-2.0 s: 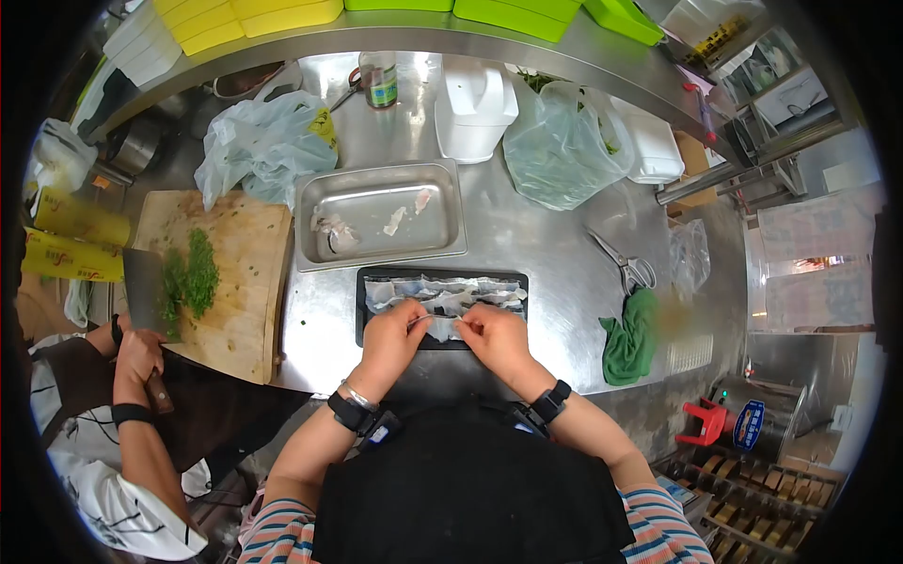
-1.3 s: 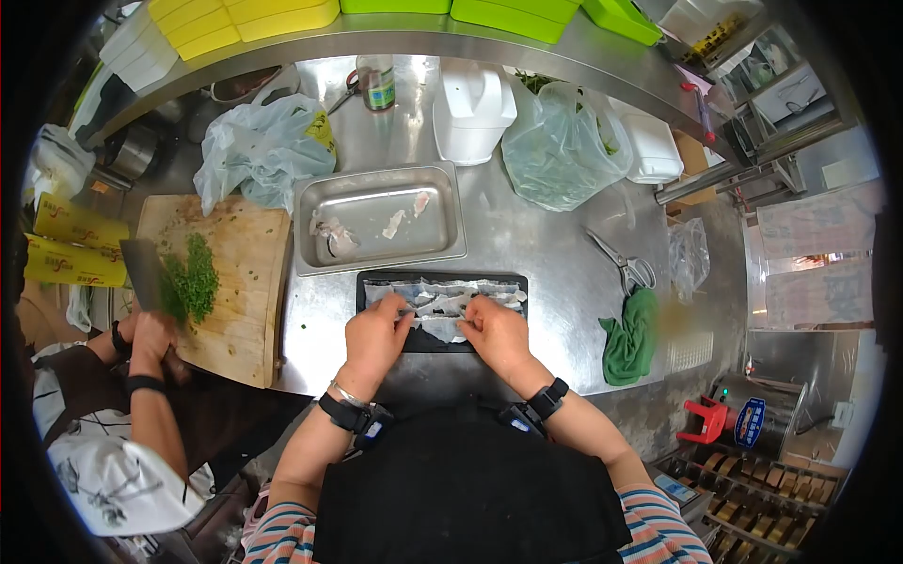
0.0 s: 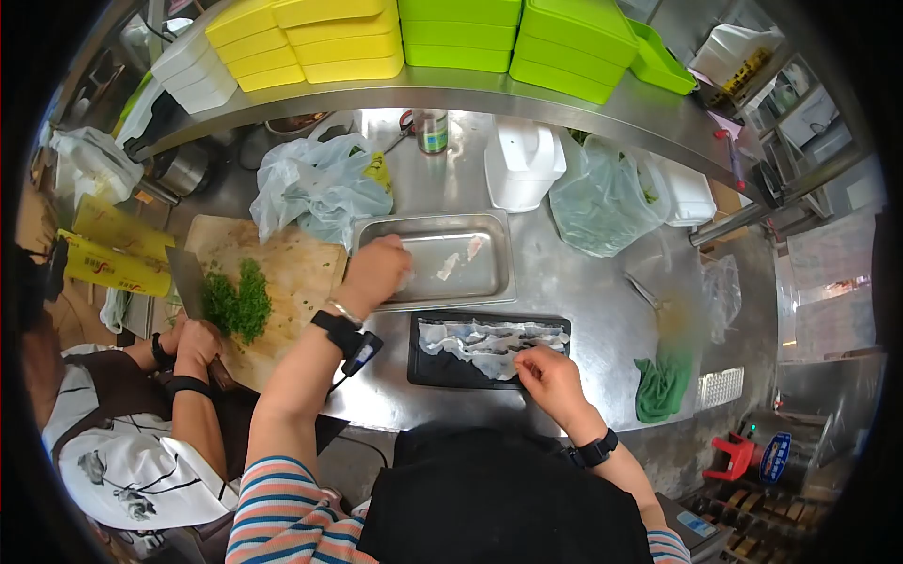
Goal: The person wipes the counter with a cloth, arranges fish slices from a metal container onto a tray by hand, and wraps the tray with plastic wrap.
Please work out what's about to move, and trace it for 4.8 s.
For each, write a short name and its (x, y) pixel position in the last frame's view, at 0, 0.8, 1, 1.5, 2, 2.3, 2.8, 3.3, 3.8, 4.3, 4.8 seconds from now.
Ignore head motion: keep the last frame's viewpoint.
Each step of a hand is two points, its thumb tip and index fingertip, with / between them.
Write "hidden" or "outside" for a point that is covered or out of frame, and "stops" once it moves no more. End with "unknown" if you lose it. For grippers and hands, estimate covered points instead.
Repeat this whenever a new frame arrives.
translucent fish slice: (394, 269) (472, 347) (480, 358) (466, 376) (486, 405) (463, 368) (457, 358) (457, 357) (457, 357) (457, 357) hidden
translucent fish slice: hidden (397, 273) (397, 273) (397, 273) (397, 273) (397, 273) (397, 273) (397, 273) (400, 271) (414, 268) (468, 372)
left hand: (399, 264)/(402, 265) (465, 350)/(476, 342) (474, 367)/(482, 361) (455, 338)/(474, 349) (475, 403)/(481, 400) (451, 368)/(452, 361) (436, 350)/(435, 343) (393, 288)/(396, 283) (391, 273)/(394, 271) (402, 254)/(406, 252) (465, 362)/(469, 355)
right hand: (521, 363)/(522, 356) (489, 348)/(480, 327) (490, 360)/(481, 343) (482, 382)/(477, 371) (491, 399)/(489, 395) (473, 371)/(476, 366) (472, 356)/(475, 351) (473, 356)/(474, 350) (494, 352)/(494, 348) (496, 351)/(496, 344) (474, 374)/(472, 362)

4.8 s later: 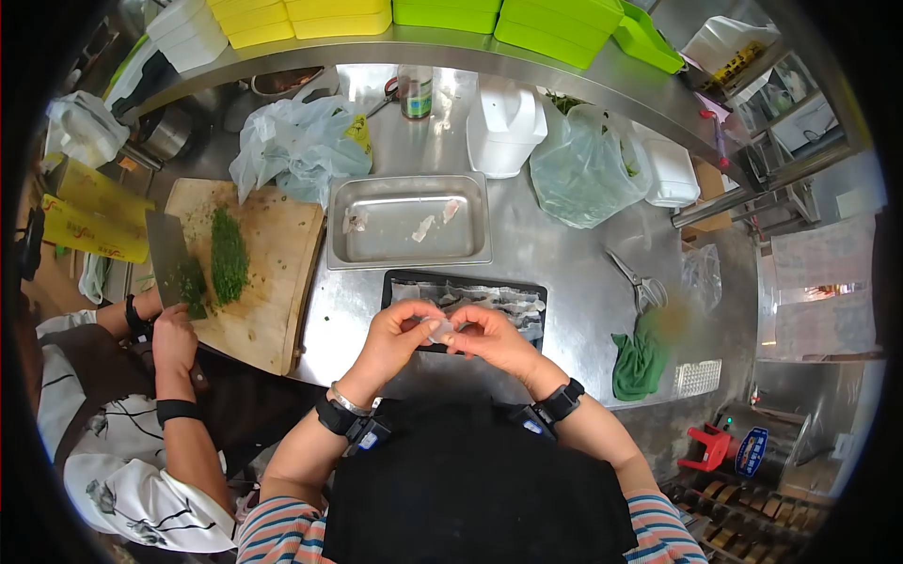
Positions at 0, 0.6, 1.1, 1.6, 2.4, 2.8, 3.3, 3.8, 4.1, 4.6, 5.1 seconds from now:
translucent fish slice: (439, 331) (445, 353) (409, 336) (405, 325) stops
translucent fish slice: (358, 221) (358, 221) (358, 221) (358, 221) (358, 221) (358, 221) (371, 215) (482, 292) (496, 293) (449, 331) (438, 338)
left hand: (436, 321)/(441, 315) (437, 350)/(441, 334) (395, 328)/(394, 322) (389, 319)/(389, 306) (353, 224)/(353, 224) (348, 207)/(348, 208) (364, 217)/(363, 218) (467, 298)/(469, 267) (483, 294)/(485, 263) (435, 324)/(434, 322) (422, 326)/(419, 322)
right hand: (444, 334)/(443, 321) (452, 344)/(449, 330) (426, 331)/(429, 325) (422, 324)/(424, 318) (463, 311)/(464, 308) (471, 317)/(471, 315) (479, 321)/(481, 317) (478, 296)/(478, 280) (481, 288)/(484, 284) (457, 323)/(460, 315) (451, 330)/(455, 327)

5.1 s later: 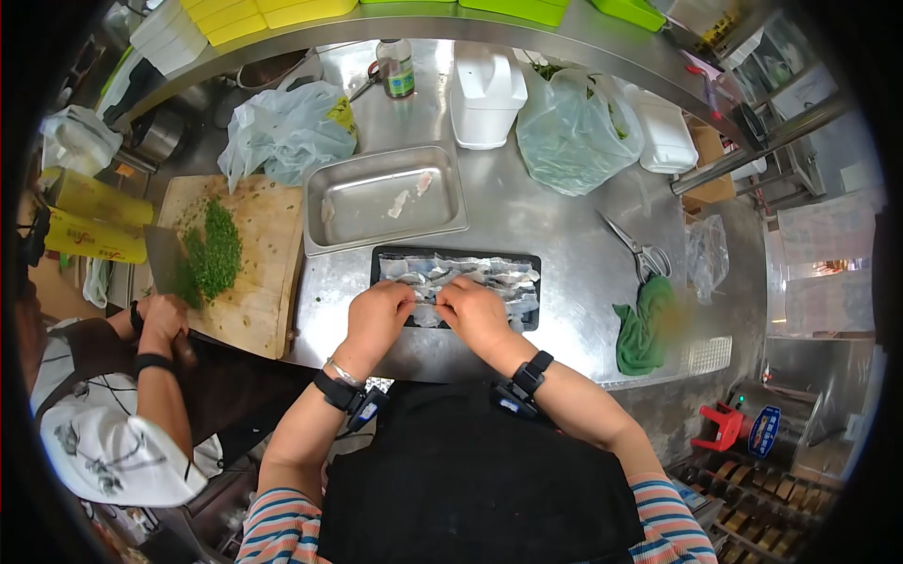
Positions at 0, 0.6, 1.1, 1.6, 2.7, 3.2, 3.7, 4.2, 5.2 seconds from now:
pinkish fish slice: (423, 183) (423, 183) (423, 183) (423, 183) (480, 270) (497, 313) stops
narrow white fish slice: (327, 210) (327, 210) (327, 210) (327, 210) (327, 210) (327, 210) hidden hidden (353, 204)
left hand: (410, 300)/(407, 296) (407, 299)/(407, 294) (404, 295)/(404, 292) (399, 281)/(400, 274) (466, 255)/(477, 252) (487, 311)/(492, 301) (479, 314)/(480, 312) (477, 308)/(478, 304) (361, 196)/(360, 192)
right hand: (440, 304)/(444, 300) (443, 294)/(446, 294) (440, 307)/(441, 300) (436, 303)/(438, 294) (509, 283)/(504, 265) (510, 311)/(505, 303) (504, 317)/(507, 315) (503, 317)/(508, 315) (522, 311)/(523, 306)

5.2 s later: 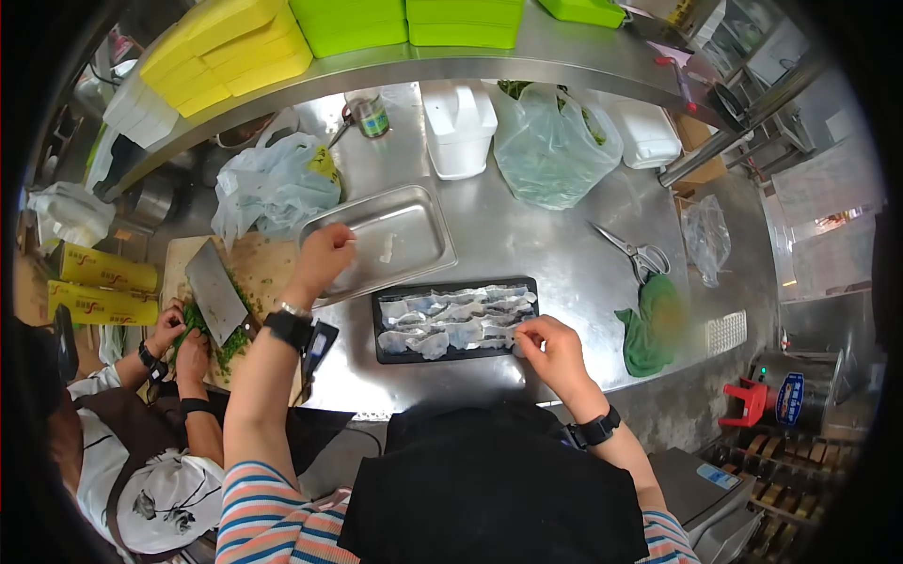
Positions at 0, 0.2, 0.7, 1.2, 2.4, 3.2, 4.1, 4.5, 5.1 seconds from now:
narrow white fish slice: (346, 252) (398, 285) (462, 333) (465, 339) (459, 343) (464, 343) hidden hidden hidden
small pale fish slice: (387, 248) (387, 248) (387, 248) (387, 248) (387, 248) (390, 245) (416, 335) (407, 349) (406, 364)
left hand: (352, 244)/(350, 240) (393, 272)/(404, 262) (468, 346)/(475, 300) (449, 342)/(451, 334) (447, 347)/(447, 339) (391, 246)/(387, 241) (405, 330)/(408, 327) (399, 345)/(402, 344) (402, 364)/(403, 362)
right hand: (522, 334)/(522, 329) (500, 324)/(498, 318) (466, 332)/(463, 325) (474, 336)/(474, 330) (471, 346)/(474, 340) (542, 330)/(543, 326) (430, 331)/(430, 329) (414, 350)/(413, 344) (412, 369)/(414, 362)

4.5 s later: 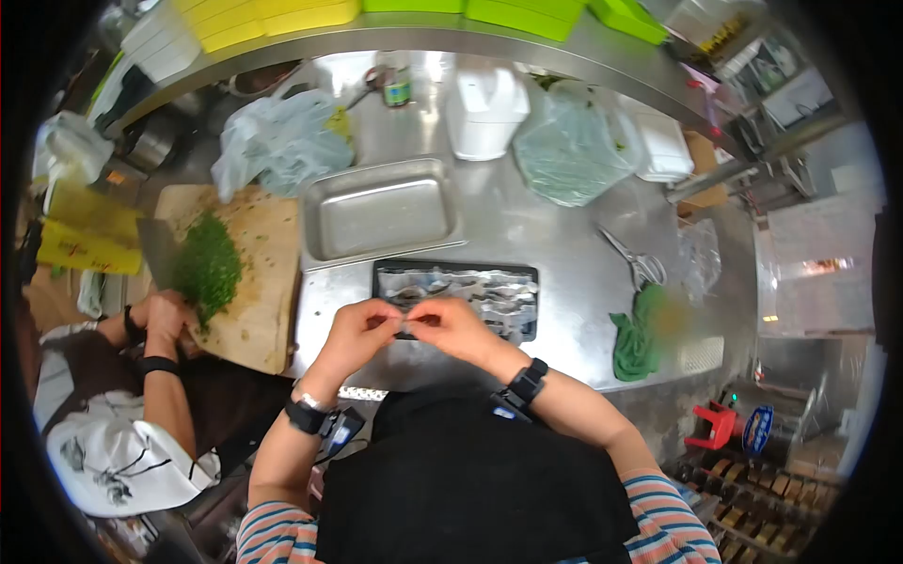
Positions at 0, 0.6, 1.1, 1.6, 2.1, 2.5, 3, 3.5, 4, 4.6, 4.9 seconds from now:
left hand: (399, 319)/(402, 319) (398, 339)/(399, 337) (388, 321)/(386, 317) (385, 318)/(386, 310) (424, 325)/(424, 318) (507, 334)/(514, 326) (509, 326)/(511, 323) (521, 326)/(522, 319) (515, 318)/(517, 315) (503, 321)/(514, 312) (418, 302)/(426, 290)
right hand: (411, 326)/(411, 320) (407, 347)/(409, 339) (403, 325)/(415, 324) (405, 324)/(414, 319) (526, 331)/(532, 321) (520, 344)/(532, 334) (530, 337)/(535, 330) (527, 327)/(523, 328) (525, 330)/(530, 328) (529, 332)/(536, 328) (540, 314)/(544, 308)

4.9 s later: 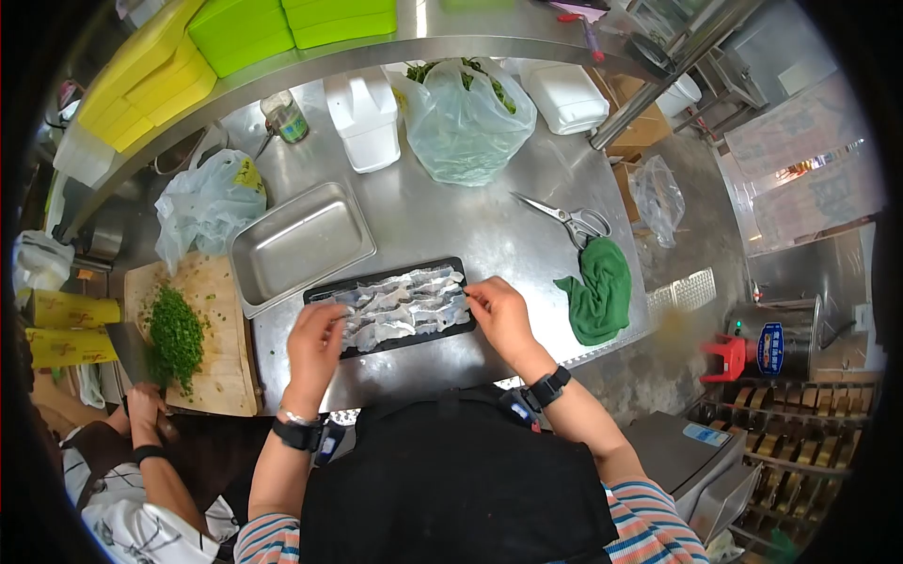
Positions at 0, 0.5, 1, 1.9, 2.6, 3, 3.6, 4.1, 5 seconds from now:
left hand: (340, 320)/(343, 308) (299, 340)/(296, 329) (350, 337)/(338, 299) (367, 320)/(359, 289) (330, 322)/(321, 296) (348, 351)/(328, 312) (363, 340)/(349, 308) (315, 338)/(292, 306) (379, 334)/(368, 305)
right hand: (465, 302)/(467, 295) (458, 280)/(458, 274) (434, 296)/(430, 266) (391, 321)/(383, 287) (421, 295)/(416, 267) (482, 302)/(480, 282) (488, 313)/(485, 294) (483, 307)/(490, 284) (607, 296)/(615, 279)

